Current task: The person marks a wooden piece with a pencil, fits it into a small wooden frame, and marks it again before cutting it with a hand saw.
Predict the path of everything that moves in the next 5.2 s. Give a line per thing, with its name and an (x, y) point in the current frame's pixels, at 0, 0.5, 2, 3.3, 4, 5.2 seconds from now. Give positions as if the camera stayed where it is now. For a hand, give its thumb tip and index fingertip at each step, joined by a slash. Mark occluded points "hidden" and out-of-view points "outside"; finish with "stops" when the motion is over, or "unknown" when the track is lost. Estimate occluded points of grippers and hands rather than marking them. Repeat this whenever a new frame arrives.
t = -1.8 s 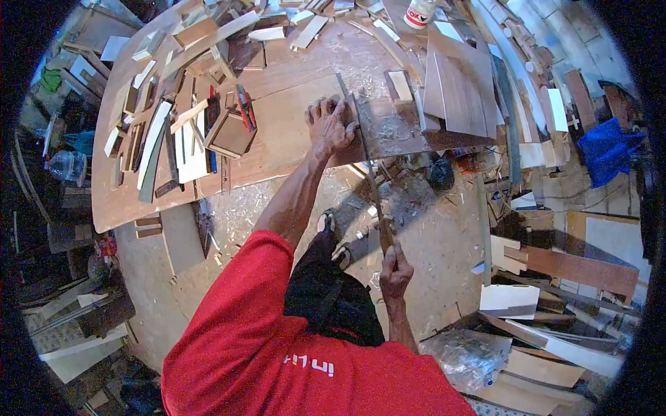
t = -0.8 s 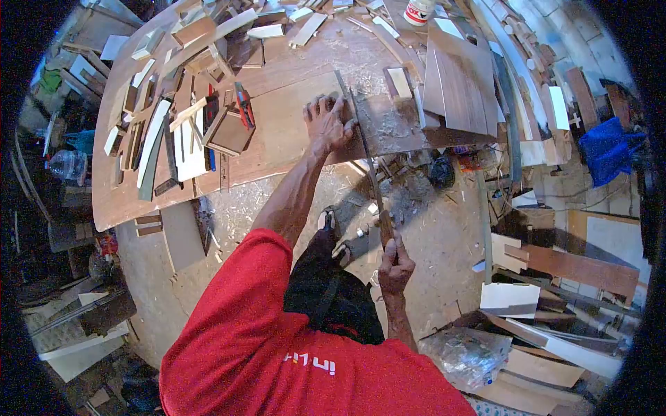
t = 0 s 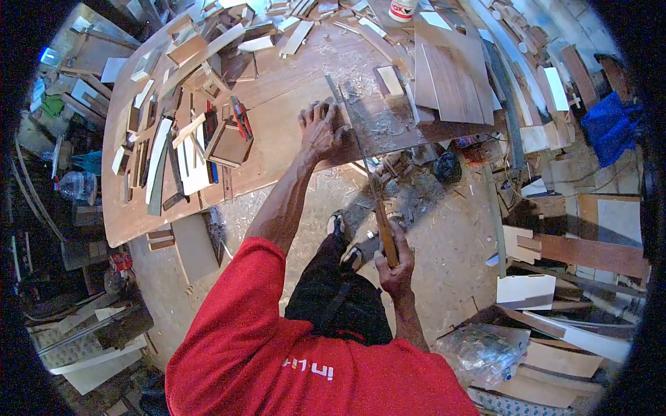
hand saw with wooden handle: (373, 187) (373, 191) (368, 179) (370, 175) (369, 170) (379, 155)
small rectangular plywood piece: (333, 125) (333, 127) (334, 124) (333, 123) (332, 121) (326, 105)
left hand: (344, 130)/(334, 105) (342, 131)/(336, 107) (341, 129)/(338, 108) (341, 130)/(340, 111) (341, 130)/(341, 111) (323, 115)/(324, 97)
right hand: (380, 250)/(391, 226) (380, 257)/(390, 236) (376, 233)/(385, 210) (382, 241)/(386, 233) (381, 235)/(387, 216) (386, 219)/(396, 201)

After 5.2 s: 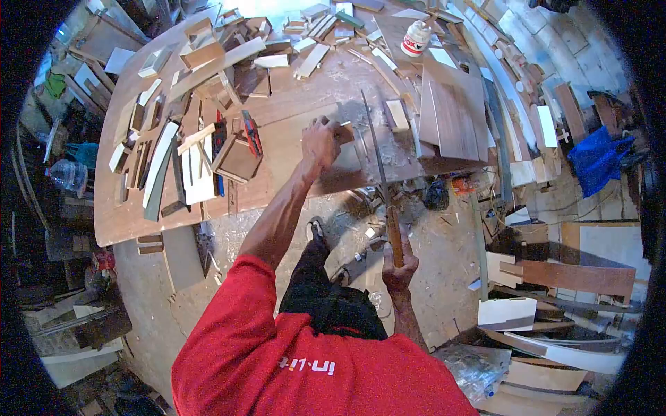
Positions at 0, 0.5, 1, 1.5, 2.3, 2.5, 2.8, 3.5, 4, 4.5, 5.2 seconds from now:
hand saw with wooden handle: (384, 185) (360, 132) (349, 120) (352, 125) stops
small rectangular plywood piece: (339, 133) (300, 114) (266, 142) (219, 203) (290, 139) (292, 134) (295, 121) (294, 121) (293, 131) (280, 103) (288, 107)
wooden sanding block with sandpaper: (396, 114) (396, 114) (396, 114) (396, 114) (396, 114) (395, 114) (393, 101) (352, 113) (326, 126) (330, 115) (347, 97)
left hand: (336, 143)/(338, 125) (296, 112)/(299, 111) (261, 141)/(263, 137) (213, 199)/(214, 196) (287, 132)/(288, 126) (291, 128)/(291, 129) (292, 124)/(293, 120) (288, 130)/(291, 119) (293, 115)/(289, 126) (269, 95)/(269, 101) (284, 101)/(284, 112)
right hand: (390, 245)/(400, 229) (357, 171)/(364, 148) (344, 160)/(350, 140) (245, 154)/(244, 144) (385, 125)/(406, 115) (387, 126)/(403, 108) (384, 105)/(393, 92) (357, 123)/(358, 117) (342, 132)/(333, 129) (337, 117)/(330, 110) (354, 99)/(351, 93)

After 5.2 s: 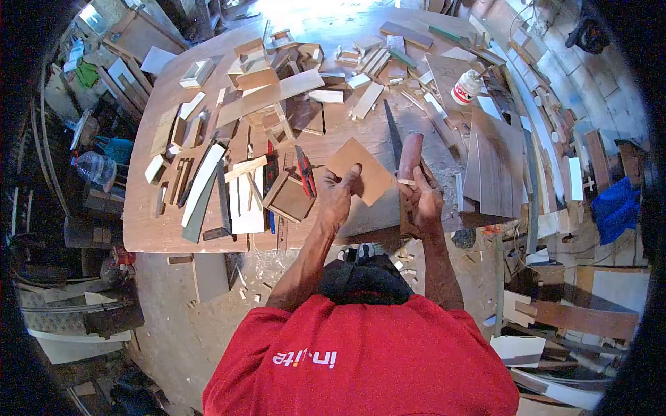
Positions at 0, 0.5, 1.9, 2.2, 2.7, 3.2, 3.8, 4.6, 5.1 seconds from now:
hand saw with wooden handle: (399, 156) (399, 156) (399, 156) (399, 156) (404, 179) (450, 233) (466, 300) (478, 288) (456, 275)
small rectangular plywood piece: (360, 171) (357, 190) (308, 201) (324, 201) (368, 197) (386, 196) (389, 195) (400, 185) (382, 203)
wooden sanding block with sandpaper: (410, 159) (388, 175) (339, 152) stops
left hand: (357, 165)/(355, 175) (359, 178)/(358, 188) (300, 192)/(302, 198) (317, 193)/(309, 189) (370, 188)/(364, 175) (387, 193)/(378, 173) (394, 209)/(393, 188) (408, 189)/(407, 186) (349, 187)/(343, 179)
right hand: (420, 168)/(415, 157) (407, 183)/(391, 175) (341, 162)/(343, 146) (364, 163)/(366, 148) (403, 226)/(414, 213) (436, 272)/(437, 277) (435, 323)/(443, 313) (446, 320)/(452, 312) (445, 302)/(451, 292)

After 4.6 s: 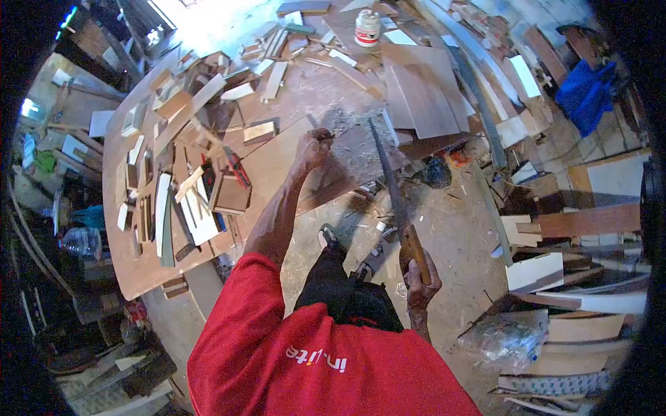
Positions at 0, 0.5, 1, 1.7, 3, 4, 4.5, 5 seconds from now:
hand saw with wooden handle: (400, 208) (378, 195) (368, 203) (384, 210) (371, 209) stops
small rectangular plywood piece: (324, 142) (310, 166) (311, 164) (313, 158) (315, 153) stops
left hand: (330, 143)/(329, 140) (272, 163)/(267, 159) (316, 164)/(307, 151) (313, 158)/(300, 139) (327, 154)/(310, 141) stops
right hand: (414, 262)/(420, 251) (405, 242)/(409, 229) (397, 253)/(403, 239) (407, 264)/(414, 251) (396, 263)/(400, 247) stops

